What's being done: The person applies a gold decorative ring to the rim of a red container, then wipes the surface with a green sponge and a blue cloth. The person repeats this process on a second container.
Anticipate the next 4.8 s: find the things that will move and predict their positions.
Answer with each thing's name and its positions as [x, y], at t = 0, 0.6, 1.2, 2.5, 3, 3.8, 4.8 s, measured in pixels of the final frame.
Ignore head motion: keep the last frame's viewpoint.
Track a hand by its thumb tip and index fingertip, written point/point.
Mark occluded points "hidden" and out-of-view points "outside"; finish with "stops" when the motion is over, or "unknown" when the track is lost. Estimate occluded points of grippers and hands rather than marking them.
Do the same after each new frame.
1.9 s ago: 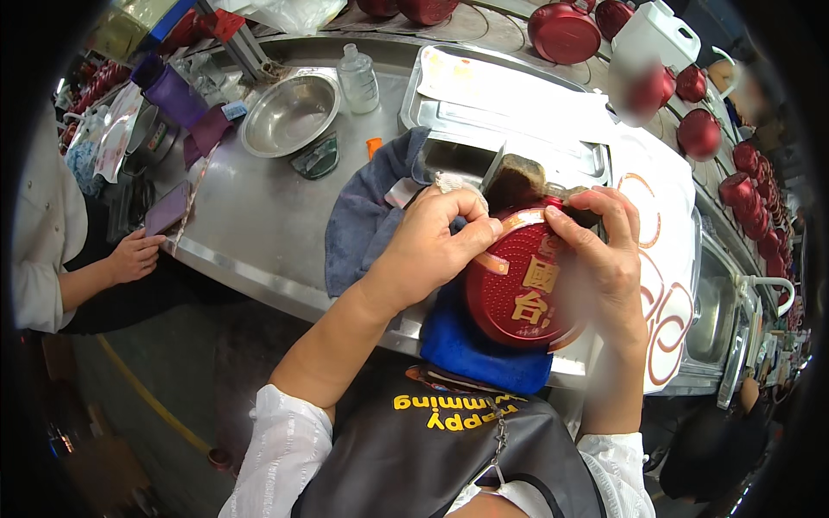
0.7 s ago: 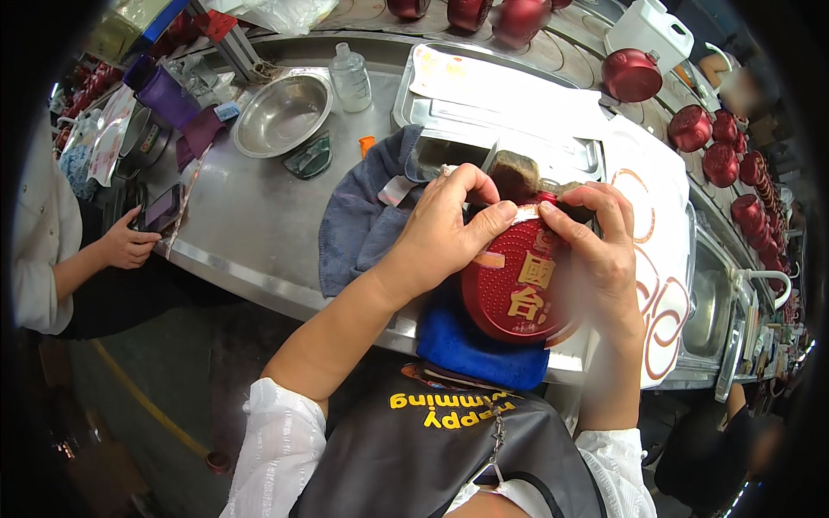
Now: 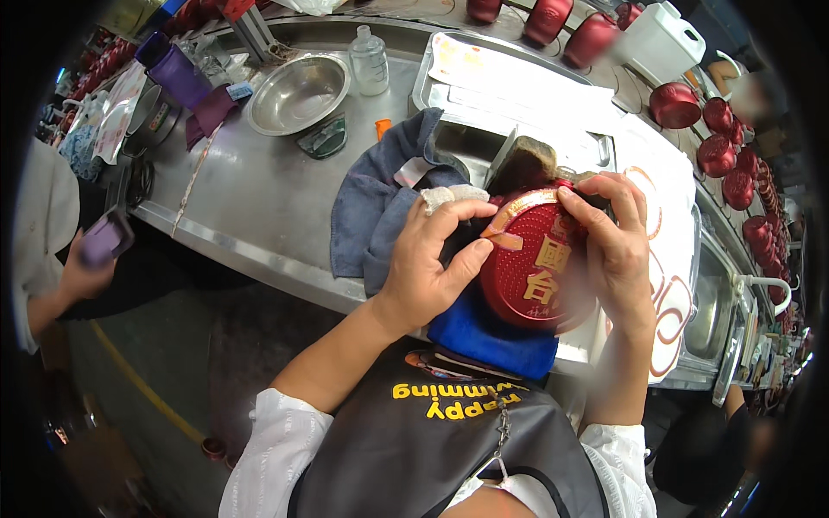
left hand: [483, 244]/[485, 210] [481, 242]/[478, 212] [513, 209]/[506, 184] [504, 279]/[496, 183] [504, 280]/[495, 182] [496, 250]/[503, 183] [492, 361]/[503, 270]

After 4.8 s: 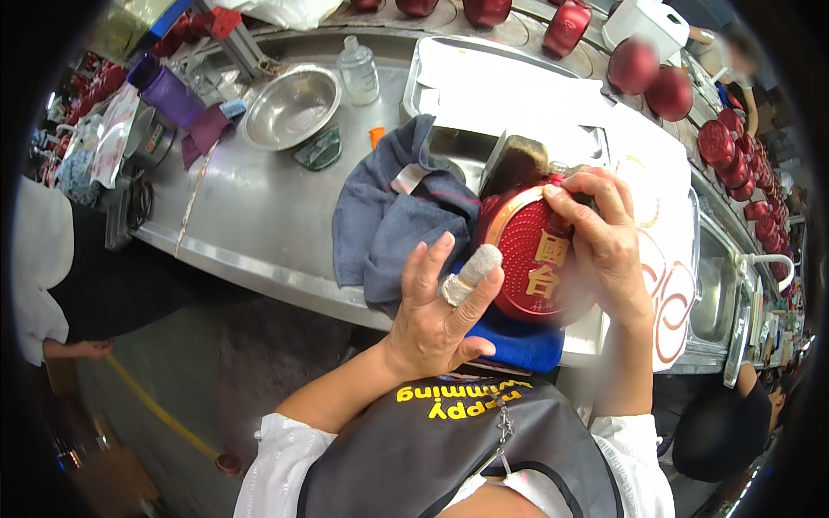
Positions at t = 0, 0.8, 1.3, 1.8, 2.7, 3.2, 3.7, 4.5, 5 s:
round red container with gold characters: [535, 254] [554, 260] [556, 261] [549, 252] stops
gold decorative ring decal: [543, 250] [549, 255] [548, 258] [535, 247] [527, 243] [533, 247] stops
left hand: [498, 359]/[503, 269] [575, 271]/[590, 203] [573, 275]/[602, 216] [573, 332]/[607, 294] [555, 306]/[568, 296] [551, 320]/[563, 313] [504, 326]/[536, 315] [479, 297]/[452, 282] [506, 324]/[480, 308]
right hand: [575, 219]/[551, 191] [585, 268]/[594, 236] [580, 303]/[579, 303] [566, 327]/[564, 325] [583, 294]/[588, 260] [583, 288]/[586, 260] [578, 303]/[576, 278] unknown

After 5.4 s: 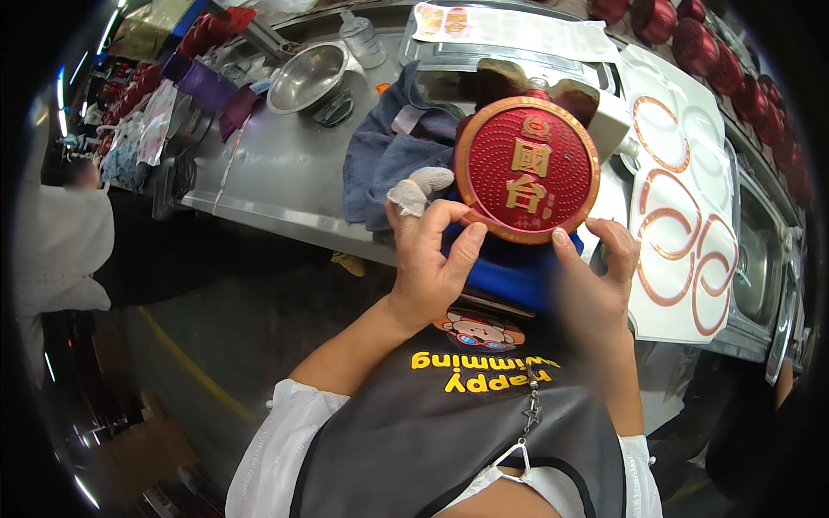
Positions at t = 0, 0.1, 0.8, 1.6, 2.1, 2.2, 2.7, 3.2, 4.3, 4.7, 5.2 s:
gold decorative ring decal: [527, 170] [529, 170] [529, 170] [527, 172] [527, 174] [527, 173] [540, 172] stops
left hand: [481, 231]/[470, 223] [481, 229]/[470, 223] [516, 234]/[439, 149] [507, 231]/[446, 148] [506, 232]/[445, 148] [507, 232]/[446, 148] [504, 227]/[456, 148] [511, 225]/[458, 145] [516, 233]/[458, 145] [518, 233]/[457, 147] [509, 225]/[460, 147]
right hand: [572, 260]/[552, 232] [574, 260]/[554, 232] [565, 233]/[609, 179] [568, 218]/[598, 168] [583, 205]/[588, 166] [583, 206]/[589, 168] [574, 228]/[608, 164] [574, 227]/[610, 165] [553, 242]/[614, 169] stops

